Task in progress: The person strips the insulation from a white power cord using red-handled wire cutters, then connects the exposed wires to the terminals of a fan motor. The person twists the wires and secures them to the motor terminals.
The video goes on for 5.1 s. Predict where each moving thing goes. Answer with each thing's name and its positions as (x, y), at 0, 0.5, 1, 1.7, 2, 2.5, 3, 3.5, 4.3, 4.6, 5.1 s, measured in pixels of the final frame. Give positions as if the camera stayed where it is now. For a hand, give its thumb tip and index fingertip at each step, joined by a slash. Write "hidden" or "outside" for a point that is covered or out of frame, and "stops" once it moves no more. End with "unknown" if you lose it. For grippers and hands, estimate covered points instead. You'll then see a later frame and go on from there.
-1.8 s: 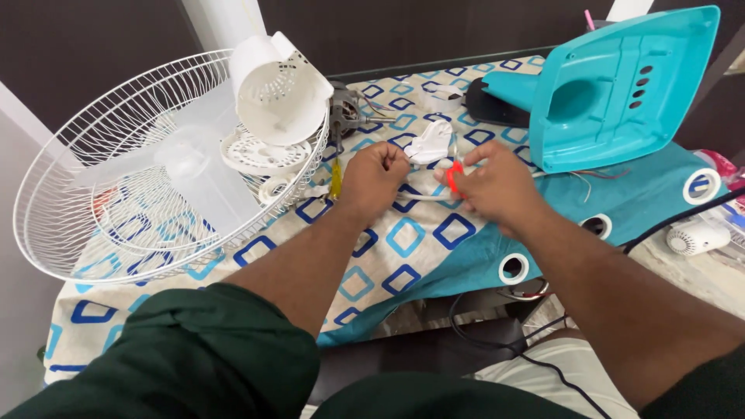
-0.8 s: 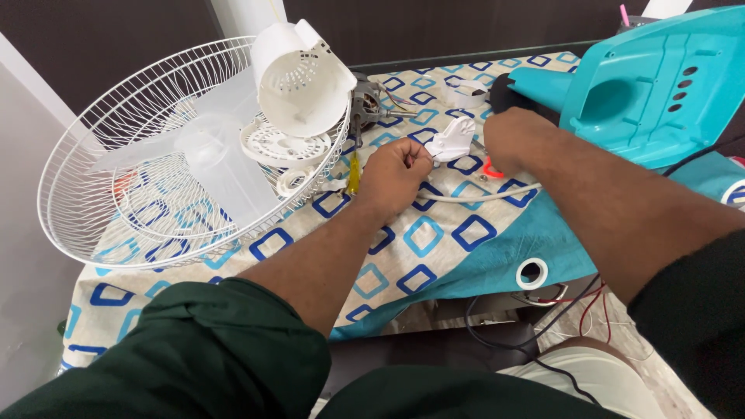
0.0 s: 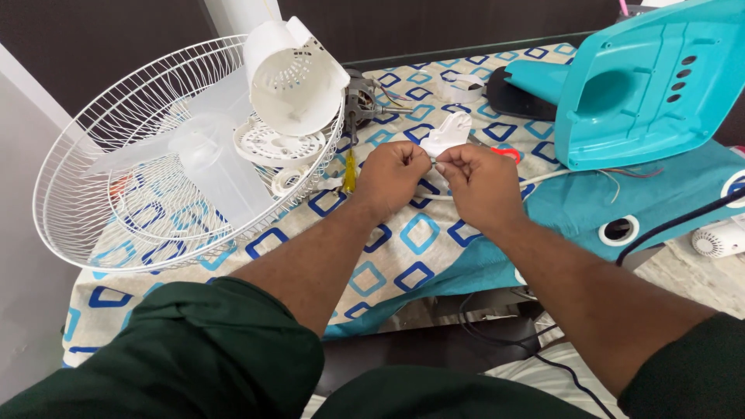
left hand: (427, 160)/(427, 172) (435, 165)/(430, 175) (433, 163)/(432, 173) (436, 163)/(436, 173) (431, 161)/(435, 170) (433, 163)/(433, 175) (438, 165)/(433, 179) (433, 162)/(436, 173) (432, 163)/(437, 171) (432, 166)/(436, 176) (441, 169)/(438, 180)
right hand: (438, 166)/(441, 160) (442, 160)/(444, 165) (465, 124)/(450, 167) (443, 152)/(444, 167) (456, 133)/(452, 169) (441, 159)/(440, 164) (439, 151)/(448, 176) (443, 159)/(442, 161) (458, 137)/(457, 171) (443, 163)/(445, 163) (441, 149)/(450, 165)

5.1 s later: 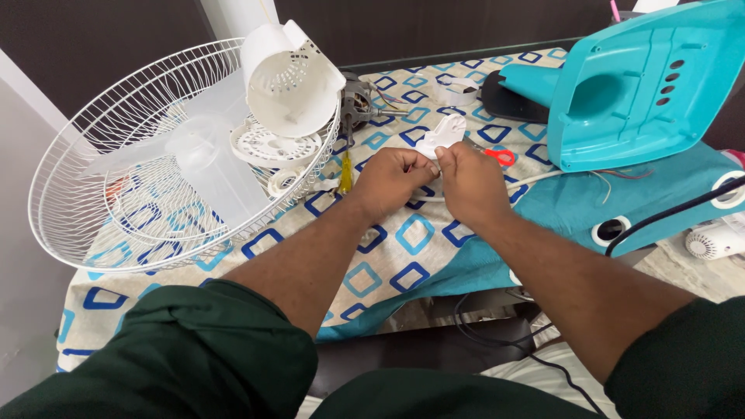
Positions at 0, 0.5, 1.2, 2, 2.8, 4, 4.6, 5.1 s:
white power cord: (434, 199) (443, 198) (435, 198) (518, 186) (513, 194) (521, 200) (527, 200) (531, 198)
left hand: (437, 169)/(434, 180) (434, 166)/(434, 175) (432, 169)/(434, 175) (427, 174)/(416, 132) (390, 211)/(361, 187) (377, 182)/(387, 193) (368, 176)/(380, 182) (358, 180)/(364, 185)
right hand: (437, 149)/(446, 165) (461, 133)/(455, 160) (435, 150)/(446, 167) (436, 162)/(447, 183) (425, 214)/(429, 207) (410, 180)/(407, 190) (410, 180)/(414, 202) (413, 178)/(417, 199)

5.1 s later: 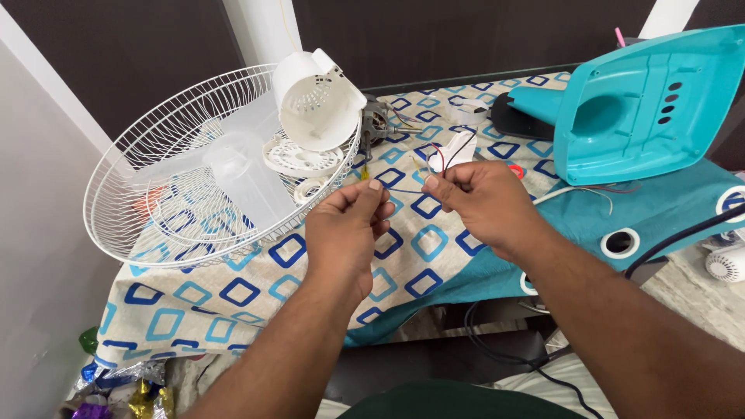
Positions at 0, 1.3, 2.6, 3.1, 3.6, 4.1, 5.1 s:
white power cord: (539, 200) (551, 187) (552, 178) (549, 178) (549, 179) (545, 185) (547, 203)
gray metal fan motor: (374, 121) (374, 121) (381, 93) (417, 84) (418, 90) (415, 80) (423, 132)
left hand: (376, 183)/(382, 189) (397, 173)/(398, 174) (385, 113)/(395, 114) (410, 100)/(424, 102) (412, 110)/(427, 113) (413, 103)/(430, 109) (402, 161)/(428, 167)
right hand: (427, 183)/(431, 203) (453, 161)/(460, 165) (486, 124)/(491, 146) (484, 126)/(487, 147) (486, 124)/(490, 144) (470, 134)/(468, 152) (484, 142)/(468, 163)

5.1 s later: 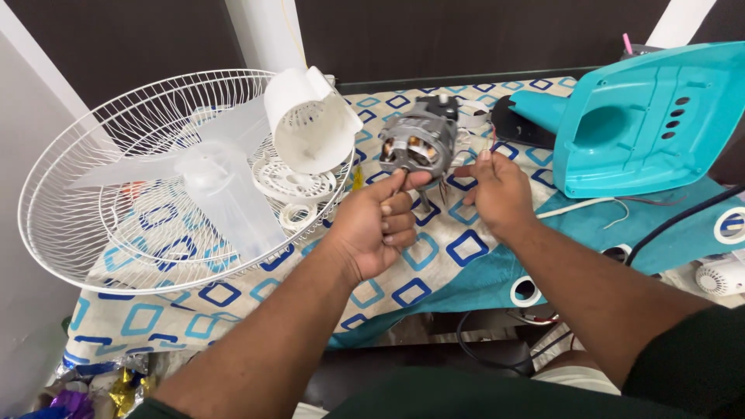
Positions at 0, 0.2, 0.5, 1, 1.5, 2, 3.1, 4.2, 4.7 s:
white power cord: (542, 215) (544, 219) (541, 215) (537, 212) (538, 213) (537, 215) (547, 210) (550, 213) (489, 200)
gray metal fan motor: (419, 142) (394, 156) (393, 167) (391, 164) (391, 166) (390, 170) (400, 188) stops
left hand: (397, 171)/(423, 179) (384, 178)/(405, 186) (386, 196)/(401, 202) (383, 193)/(400, 201) (380, 189)/(398, 206) (379, 190)/(397, 206) (442, 225)/(429, 206) (436, 176)/(442, 171) (433, 135)/(433, 141)
right hand: (481, 151)/(465, 171) (480, 157)/(467, 173) (473, 151)/(463, 175) (467, 153)/(466, 173) (467, 153)/(462, 176) (463, 157)/(461, 178) (472, 155)/(464, 172) (482, 150)/(472, 167) (485, 149)/(478, 159)

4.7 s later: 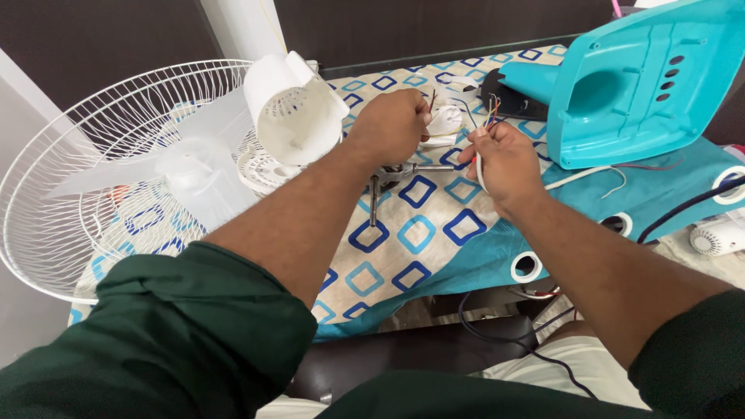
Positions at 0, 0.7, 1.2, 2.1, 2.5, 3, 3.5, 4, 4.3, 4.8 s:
white power cord: (482, 180) (481, 178) (475, 178) (469, 181) (470, 181) (462, 184) stops
left hand: (423, 116)/(423, 122) (431, 115)/(423, 121) (440, 118)/(437, 120) (441, 107)/(445, 113) (441, 113)/(442, 124) (445, 123)/(442, 123) (438, 125)/(438, 121) (436, 125)/(443, 120) (437, 128)/(438, 125) (440, 128)/(442, 126)
right hand: (476, 128)/(469, 140) (476, 130)/(468, 141) (461, 141)/(459, 147) (447, 156)/(446, 164) (471, 140)/(461, 135) (445, 130)/(435, 125) (446, 137)/(440, 132) stops

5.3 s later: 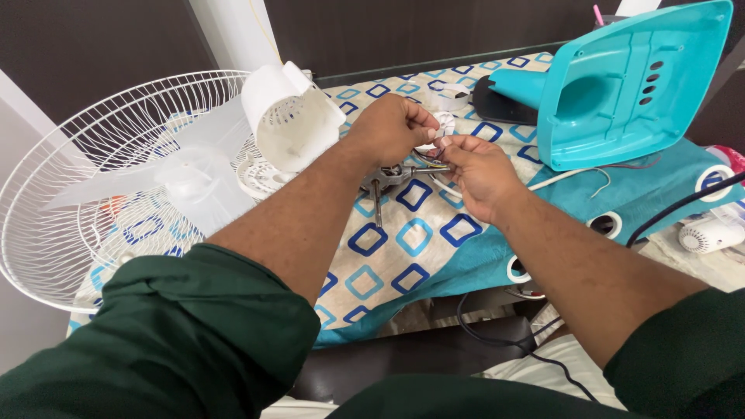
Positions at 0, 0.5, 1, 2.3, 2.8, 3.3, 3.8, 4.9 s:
white power cord: (454, 192) (455, 192) (455, 193) (463, 198) stops
left hand: (432, 136)/(432, 131) (433, 135)/(431, 132) (434, 133)/(436, 131) (436, 133)/(428, 143) stops
right hand: (444, 144)/(435, 143) (442, 145)/(436, 143) (440, 145)/(436, 147) (440, 136)/(436, 120) (440, 132)/(446, 130) (439, 126)/(446, 135) (450, 125)/(449, 146) (442, 108)/(443, 142)

